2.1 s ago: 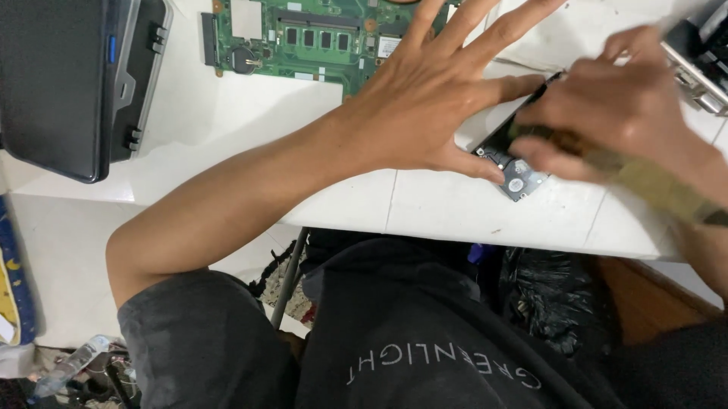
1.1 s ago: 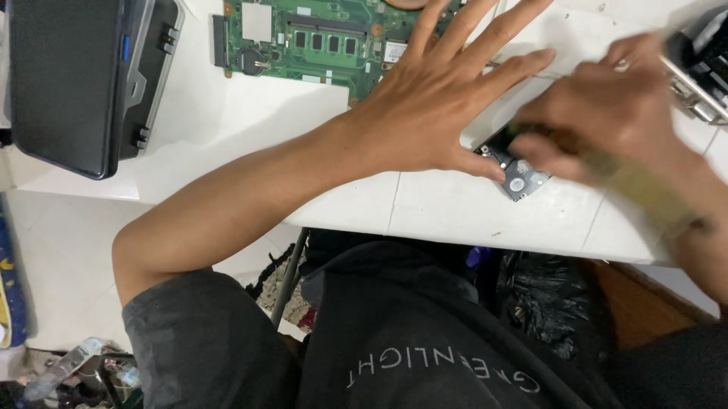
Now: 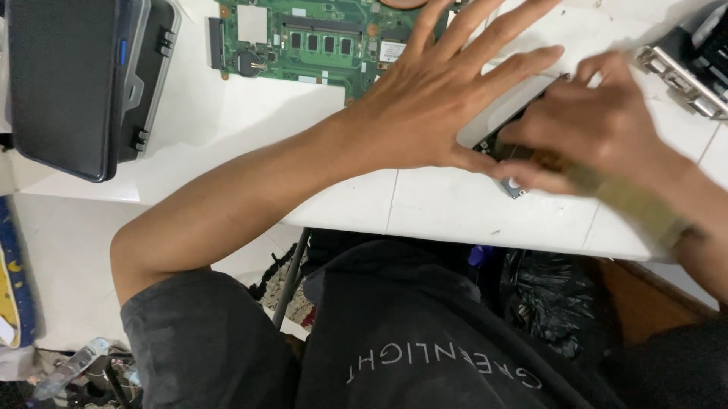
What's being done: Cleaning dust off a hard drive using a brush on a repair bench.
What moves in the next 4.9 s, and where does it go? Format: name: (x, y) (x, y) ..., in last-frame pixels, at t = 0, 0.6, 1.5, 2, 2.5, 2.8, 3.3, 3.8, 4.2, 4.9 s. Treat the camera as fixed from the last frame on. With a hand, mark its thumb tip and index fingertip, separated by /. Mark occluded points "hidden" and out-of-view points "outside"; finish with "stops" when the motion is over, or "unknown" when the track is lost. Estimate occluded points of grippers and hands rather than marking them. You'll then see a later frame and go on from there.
brush with worn wooden handle: (597, 186) (588, 188) (600, 174) (604, 175) (608, 172) (610, 172) (611, 173) (614, 174) (607, 171) (626, 165)
black laptop hard drive: (526, 139) (525, 138) (527, 141) (524, 142) (528, 140) (529, 141) (531, 141) (536, 139) (542, 137) (542, 137)
left hand: (509, 182)/(559, 49) (514, 183)/(547, 42) (510, 177)/(538, 57) (507, 170)/(538, 55) (505, 167)/(539, 54) (506, 166)/(541, 52) (507, 167)/(541, 54) (563, 203)/(543, 190) (585, 351)/(587, 359) (422, 196)/(419, 200)
right hand: (499, 159)/(508, 134) (494, 165)/(505, 137) (500, 150)/(515, 125) (500, 157)/(517, 125) (506, 153)/(518, 120) (505, 154)/(517, 121) (505, 153)/(518, 121) (535, 115)/(540, 123) (504, 150)/(524, 117) (518, 145)/(532, 115)

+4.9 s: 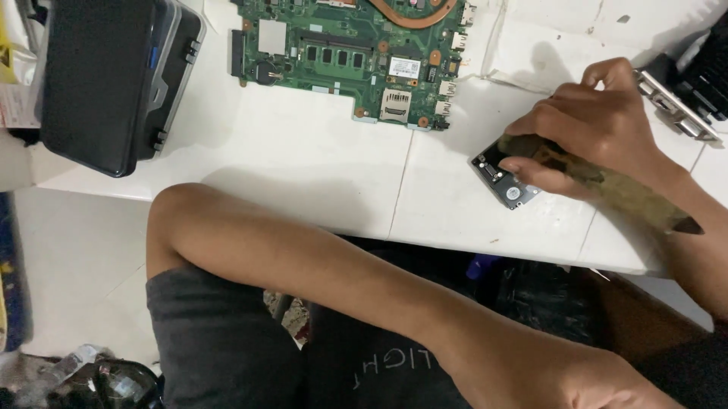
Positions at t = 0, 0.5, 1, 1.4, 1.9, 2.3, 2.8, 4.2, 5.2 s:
brush with worn wooden handle: (598, 182) (590, 194) (595, 170) (564, 186) (577, 179) (576, 183) (564, 191) (572, 179) (588, 186)
left hand: (414, 208)/(412, 211) (404, 228)/(398, 229) (492, 391)/(471, 381) (438, 398)/(418, 389) (387, 332)/(387, 323) (371, 332)/(383, 313) (369, 336)/(381, 319) (362, 335)/(371, 321) (454, 214)/(445, 179)
right hand: (502, 161)/(515, 134) (496, 175)/(509, 146) (500, 155)/(511, 130) (481, 159)/(495, 139) (486, 155)/(500, 137) (485, 159)/(500, 139) (479, 168)/(493, 149) (481, 158)/(495, 143) (523, 147)/(529, 157)

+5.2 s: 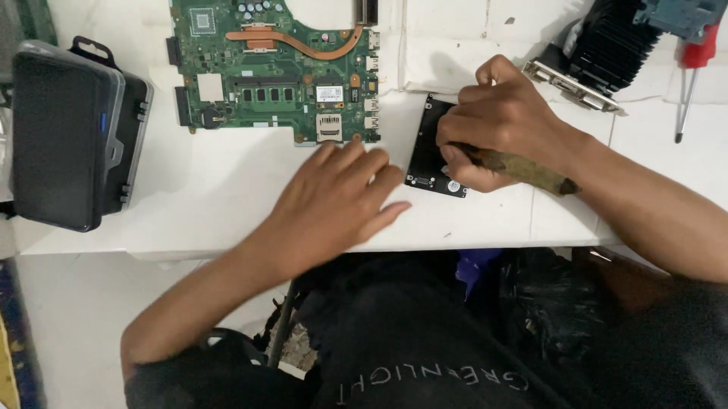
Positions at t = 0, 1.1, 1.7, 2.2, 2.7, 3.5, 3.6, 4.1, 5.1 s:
brush with worn wooden handle: (512, 166) (531, 151) (511, 183) (511, 175) (506, 175) (510, 170) (511, 173) (511, 169) (520, 156)
black laptop hard drive: (442, 148) (451, 145) stops
left hand: (405, 214)/(391, 182) (422, 193)/(412, 135) (421, 185)/(411, 137) (422, 183)/(410, 140) (422, 185)/(416, 136) (422, 186)/(413, 136) (423, 186)/(412, 137) (423, 186)/(413, 138) (417, 182)/(410, 136)
right hand: (448, 141)/(458, 149) (445, 141)/(459, 137) (435, 162)/(456, 154) (438, 158)/(451, 151) (440, 157)/(451, 148) (444, 151)/(461, 142) (446, 153)/(460, 144) (445, 155)/(460, 143) (443, 146)/(456, 141)

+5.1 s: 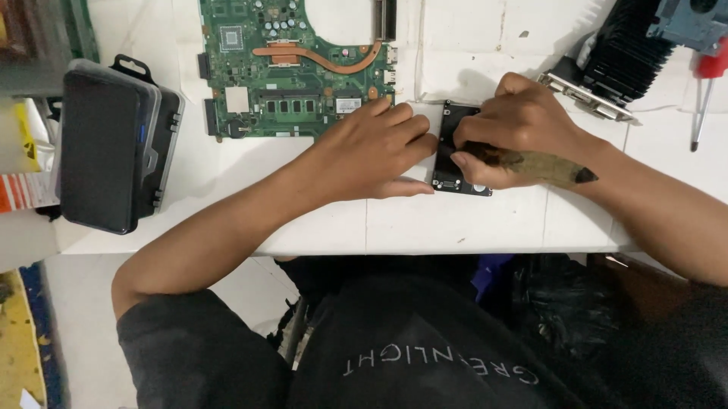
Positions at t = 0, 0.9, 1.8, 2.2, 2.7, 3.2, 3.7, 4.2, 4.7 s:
brush with worn wooden handle: (529, 164) (526, 180) (526, 177) (527, 169) (509, 191) (537, 132) (516, 162) (535, 139) (549, 130)
black laptop hard drive: (465, 151) (467, 151) (465, 148) (463, 149) (462, 154) (467, 154) (470, 190) (478, 195) (450, 162)
left hand: (428, 187)/(421, 143) (428, 189)/(416, 147) (429, 189)/(413, 150) (426, 189)/(415, 147) (425, 184)/(412, 149) (426, 188)/(417, 148) (423, 187)/(418, 146) (436, 246)/(465, 194) (440, 212)/(441, 150)
right hand: (453, 153)/(466, 148) (455, 159)/(470, 152) (451, 159)/(462, 153) (449, 147)/(455, 140) (435, 164)/(444, 160) (456, 125)/(459, 123) (443, 152)/(452, 155) (458, 120)/(465, 125) (463, 118)/(462, 122)

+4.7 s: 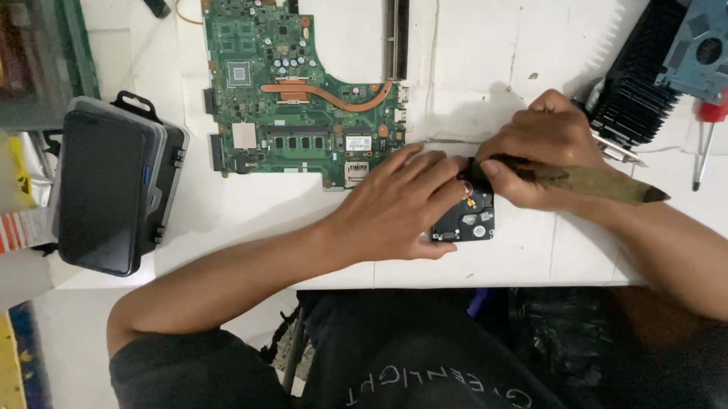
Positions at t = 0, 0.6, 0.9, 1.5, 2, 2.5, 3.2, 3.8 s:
brush with worn wooden handle: (569, 180) (553, 182) (557, 178) (541, 210) (526, 224) (538, 203) (543, 198) (524, 227)
left hand: (453, 248)/(456, 189) (451, 247)/(449, 175) (450, 247)/(451, 174) (452, 248)/(461, 159) (451, 250)/(473, 143) stops
right hand: (481, 164)/(478, 164) (471, 178)/(481, 184) (477, 172)/(484, 179) (465, 193)/(477, 195) (454, 201)/(467, 198) (466, 188)/(477, 189) (467, 188)/(484, 189) (454, 199)/(461, 193)

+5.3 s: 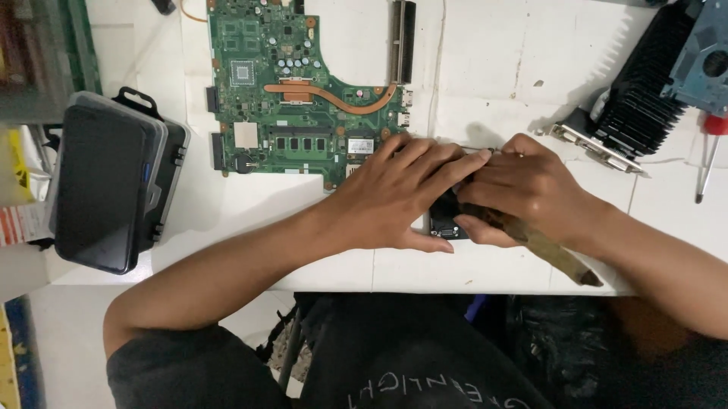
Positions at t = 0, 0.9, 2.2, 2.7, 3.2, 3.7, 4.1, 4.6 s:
brush with worn wooden handle: (530, 237) (545, 215) (541, 223) (540, 222) (536, 232) (551, 202) (542, 215) (538, 228)
right hand: (457, 209)/(463, 196) (464, 201)/(466, 187) (463, 203)/(468, 189) (459, 206)/(468, 193) (458, 214)/(463, 200) (469, 193)/(467, 187) (463, 197)/(466, 188) (460, 207)/(463, 194)

